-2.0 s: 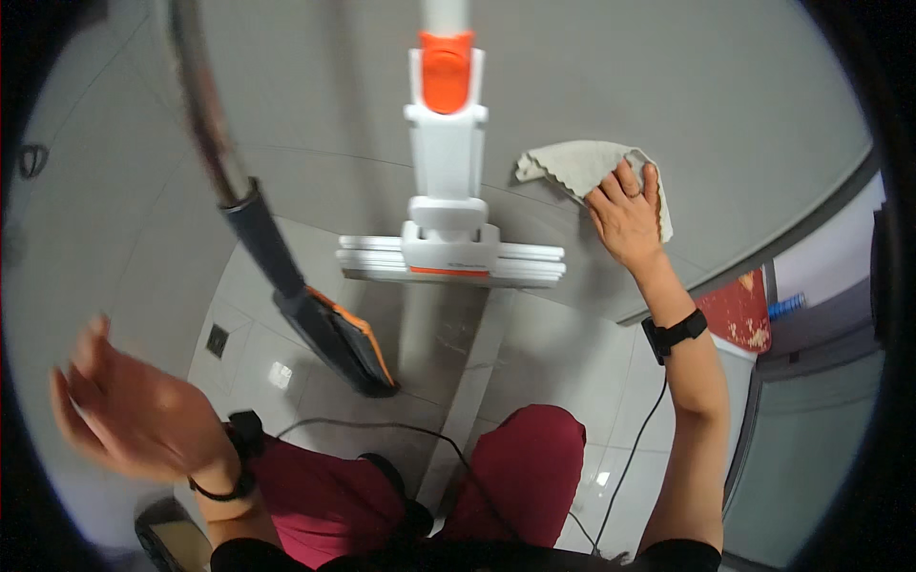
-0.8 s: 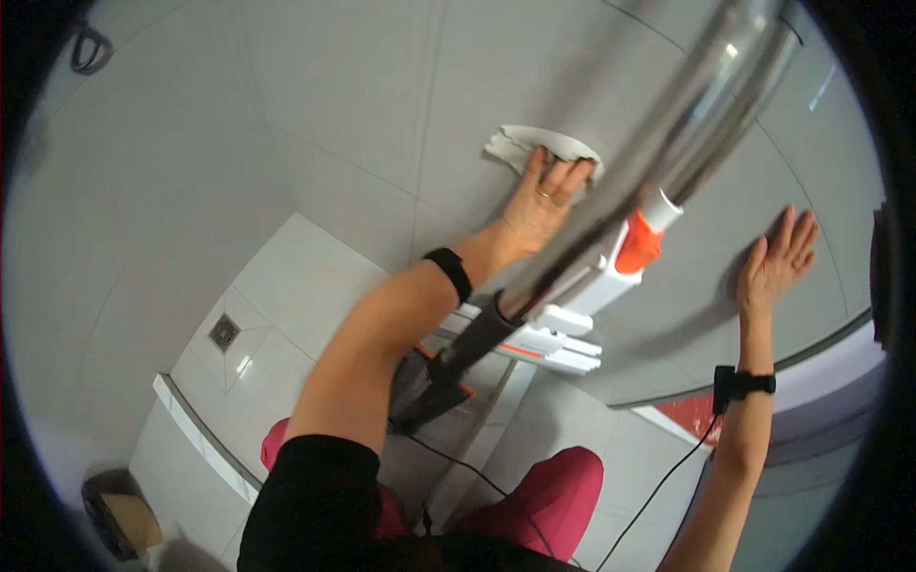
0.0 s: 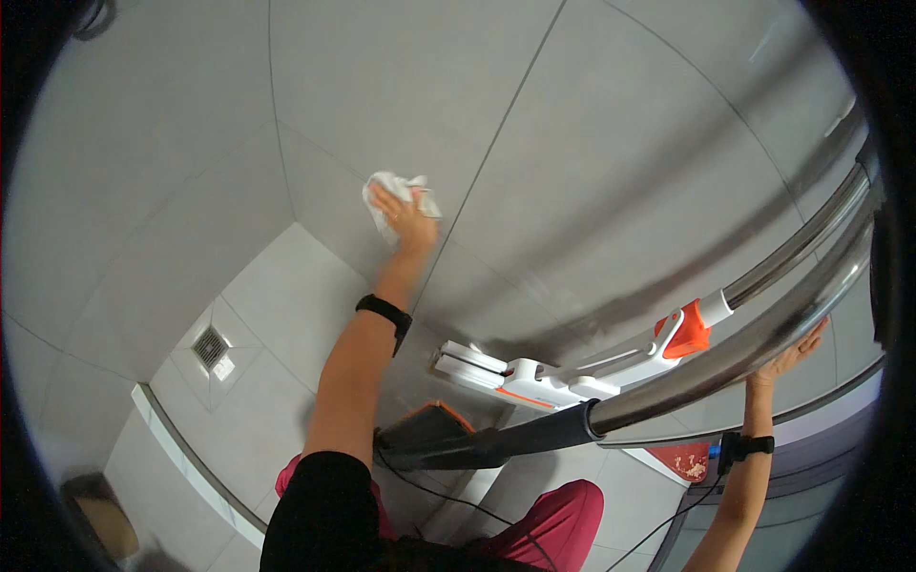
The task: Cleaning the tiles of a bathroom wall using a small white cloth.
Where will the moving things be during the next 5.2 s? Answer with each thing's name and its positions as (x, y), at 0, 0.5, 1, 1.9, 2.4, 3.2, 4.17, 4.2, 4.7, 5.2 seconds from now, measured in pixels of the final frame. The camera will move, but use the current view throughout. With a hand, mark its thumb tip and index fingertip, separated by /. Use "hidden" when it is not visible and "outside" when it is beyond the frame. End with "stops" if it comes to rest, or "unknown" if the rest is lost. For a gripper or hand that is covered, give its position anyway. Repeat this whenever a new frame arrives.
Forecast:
small white cloth: (401, 196) (676, 65) (608, 208) (548, 188) (371, 237) (442, 163) (390, 188) (402, 169) (428, 95) (609, 149)
left hand: (415, 186)/(371, 183) (685, 175)/(719, 144) (584, 273)/(638, 263) (556, 263)/(591, 234) (371, 225)/(351, 225) (491, 181)/(438, 151) (423, 186)/(393, 183) (437, 167)/(394, 151) (470, 121)/(425, 82) (579, 184)/(597, 145)

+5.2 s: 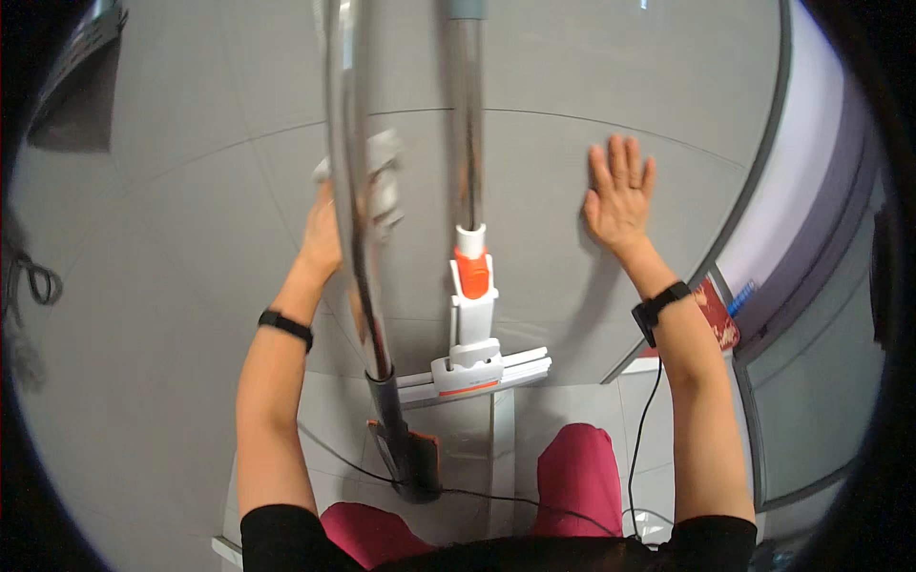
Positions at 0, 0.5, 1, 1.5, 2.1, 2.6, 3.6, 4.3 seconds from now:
small white cloth: (375, 179) (138, 339) (659, 316) (574, 45) (654, 271) (568, 208) (638, 260) (583, 354)
left hand: (372, 218)/(364, 184) (120, 365)/(127, 327) (630, 440)/(638, 359) (560, 461)/(563, 404) (574, 480)/(576, 430) (572, 460)/(578, 422) (527, 471)/(529, 442) (521, 475)/(521, 451)
right hand: (594, 188)/(597, 144) (627, 268)/(642, 225) (697, 274)/(687, 238) (569, 65)/(581, 40) (628, 268)/(652, 255) (548, 240)/(554, 226) (610, 254)/(636, 240) (561, 344)/(580, 341)

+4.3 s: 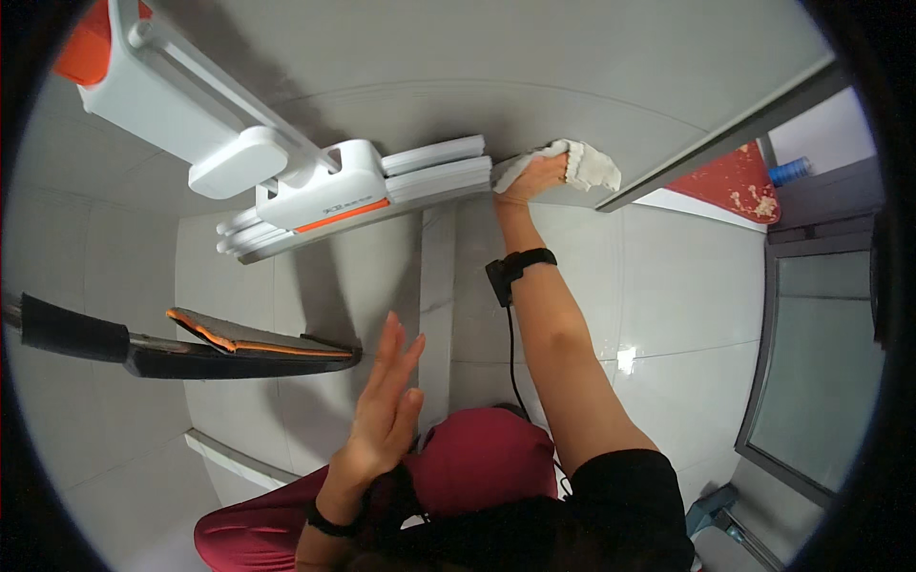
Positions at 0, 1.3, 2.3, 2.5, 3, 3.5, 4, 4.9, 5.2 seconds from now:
small white cloth: (570, 162) hidden hidden (736, 92) (627, 229) (475, 219) (643, 275) (642, 352) (543, 253)
left hand: (418, 391)/(423, 343) (493, 377)/(500, 320) (486, 394)/(490, 296) (435, 371)/(446, 307) (414, 343)/(434, 309) (399, 346)/(416, 319) (426, 342)/(444, 320) (444, 348)/(465, 322) (445, 345)/(460, 319)

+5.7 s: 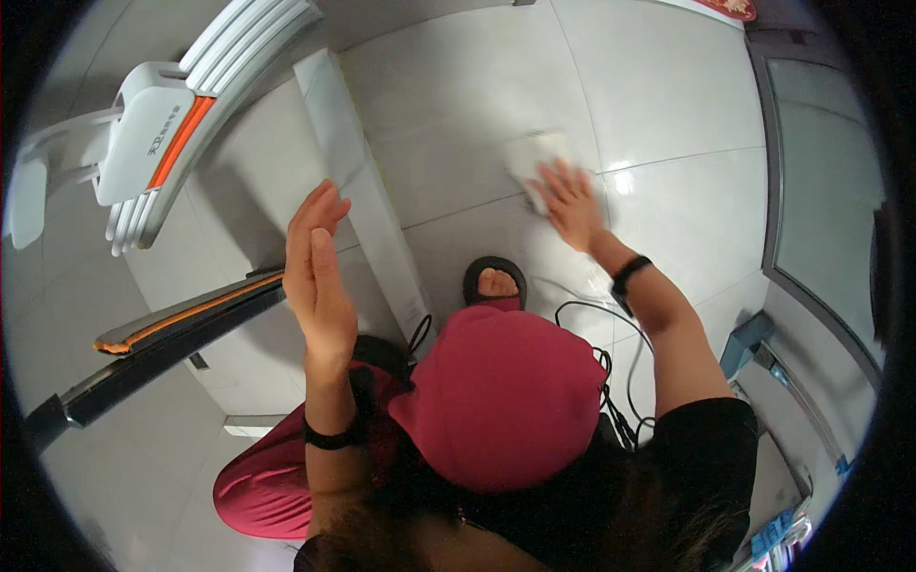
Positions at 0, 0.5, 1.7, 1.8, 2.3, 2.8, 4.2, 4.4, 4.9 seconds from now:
small white cloth: (541, 163) (443, 204) (424, 224) (411, 201) (366, 124) (292, 210) (296, 195) (303, 181) (396, 128)
right hand: (547, 212)/(533, 180) (477, 239)/(450, 229) (445, 253)/(426, 244) (428, 229)/(412, 220) (363, 126)/(352, 105) (285, 214)/(273, 175) (280, 199)/(288, 193) (293, 189)/(299, 183) (426, 117)/(424, 84)

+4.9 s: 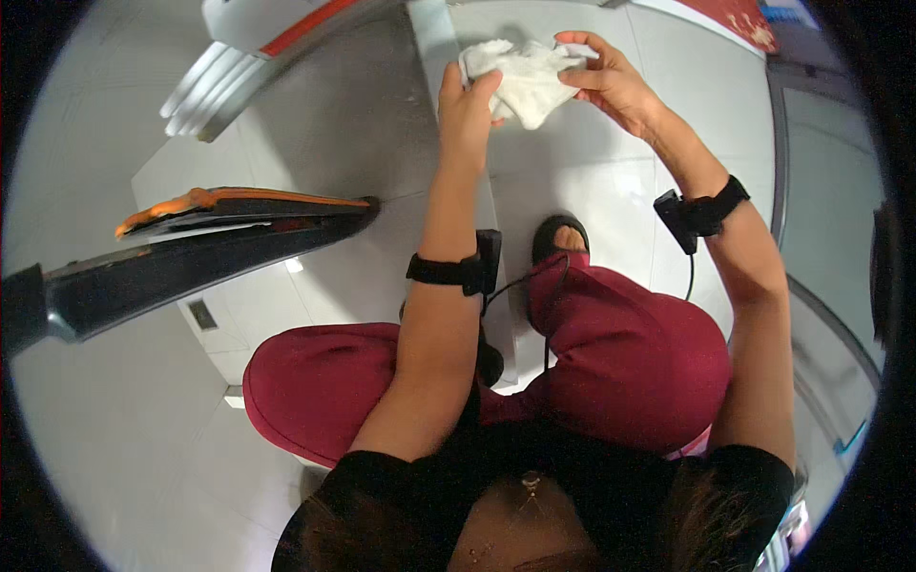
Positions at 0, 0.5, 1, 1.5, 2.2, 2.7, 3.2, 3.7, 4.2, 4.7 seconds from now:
small white cloth: (527, 79) (613, 128) (666, 147) (630, 107) (488, 115) (526, 259) (489, 176) (560, 161) (567, 102) (480, 61)
left hand: (490, 73)/(487, 66) (602, 95)/(582, 78) (662, 195)/(676, 180) (621, 187)/(633, 161) (448, 205)/(429, 182) (470, 187)/(449, 167) (462, 196)/(443, 175) (482, 196)/(462, 173) (503, 192)/(487, 167) (490, 214)/(472, 194)
right hand: (559, 76)/(551, 49) (660, 139)/(667, 102) (667, 143)/(627, 122) (628, 95)/(612, 90) (482, 135)/(469, 103) (546, 274)/(521, 268) (508, 192)/(482, 185) (574, 182)/(557, 161) (558, 123)/(543, 93) (458, 84)/(447, 54)

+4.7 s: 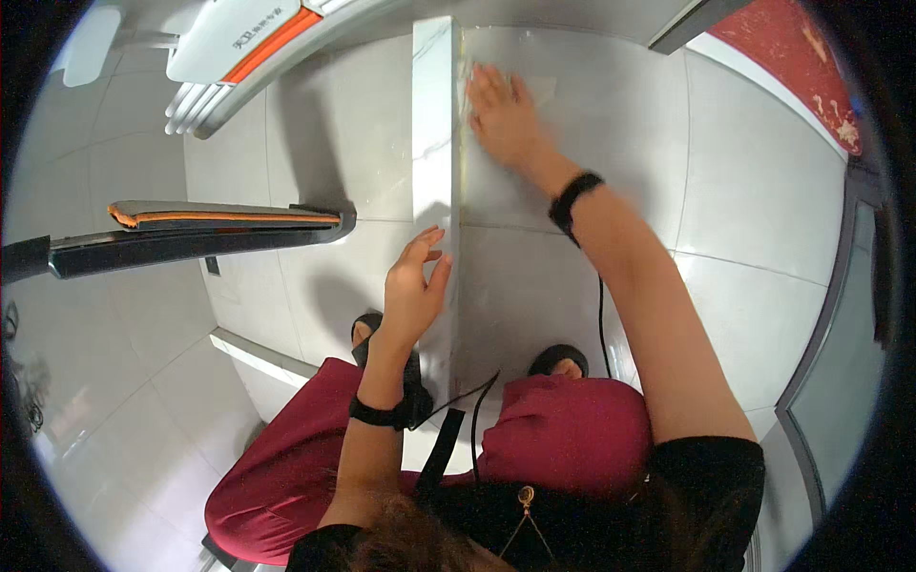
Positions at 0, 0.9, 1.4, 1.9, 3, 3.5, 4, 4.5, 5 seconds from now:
small white cloth: (504, 94) (366, 179) (317, 135) (321, 131) (305, 136) (467, 165) (503, 194) (543, 195) (611, 244)
left hand: (448, 259)/(439, 234) (359, 155)/(353, 137) (285, 92)/(305, 105) (306, 100)/(326, 108) (298, 103)/(306, 109) (456, 147)/(452, 127) (503, 175)/(486, 170) (489, 197)/(491, 183) (521, 237)/(502, 202)
right hand: (474, 115)/(470, 82) (408, 217)/(417, 173) (518, 202)/(533, 172) (494, 217)/(503, 176) (446, 195)/(457, 153) (483, 158)/(465, 143) (501, 197)/(499, 173) (595, 181)/(584, 159) (612, 241)/(641, 213)

